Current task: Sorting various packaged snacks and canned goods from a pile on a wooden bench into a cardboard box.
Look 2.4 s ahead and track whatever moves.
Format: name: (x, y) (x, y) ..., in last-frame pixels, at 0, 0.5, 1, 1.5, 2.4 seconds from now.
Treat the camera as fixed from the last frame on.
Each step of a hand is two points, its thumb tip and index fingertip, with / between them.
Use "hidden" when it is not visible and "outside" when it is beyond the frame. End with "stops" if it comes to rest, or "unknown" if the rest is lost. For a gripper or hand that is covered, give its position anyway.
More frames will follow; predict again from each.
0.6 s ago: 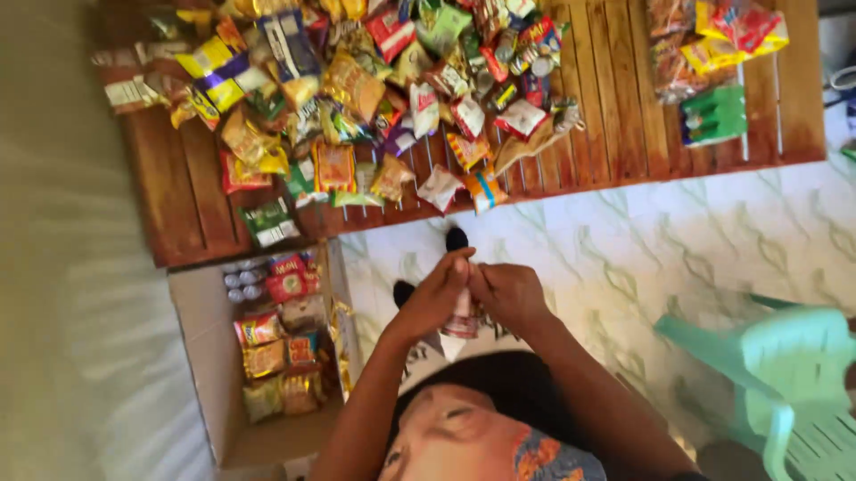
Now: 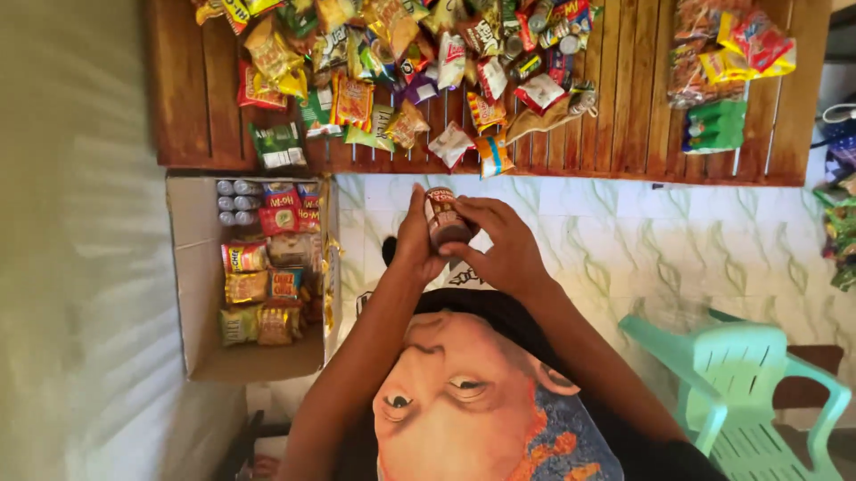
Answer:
small red labeled can: (447, 222) (444, 236) (447, 247) (440, 243) (428, 238)
left hand: (416, 193)/(450, 202) (419, 189)/(451, 198) (420, 196)/(457, 192) (423, 199)/(448, 212) (410, 204)/(433, 212)
right hand: (445, 250)/(457, 205) (427, 273)/(434, 209) (443, 284)/(443, 208) (431, 269)/(433, 246) (425, 256)/(422, 224)

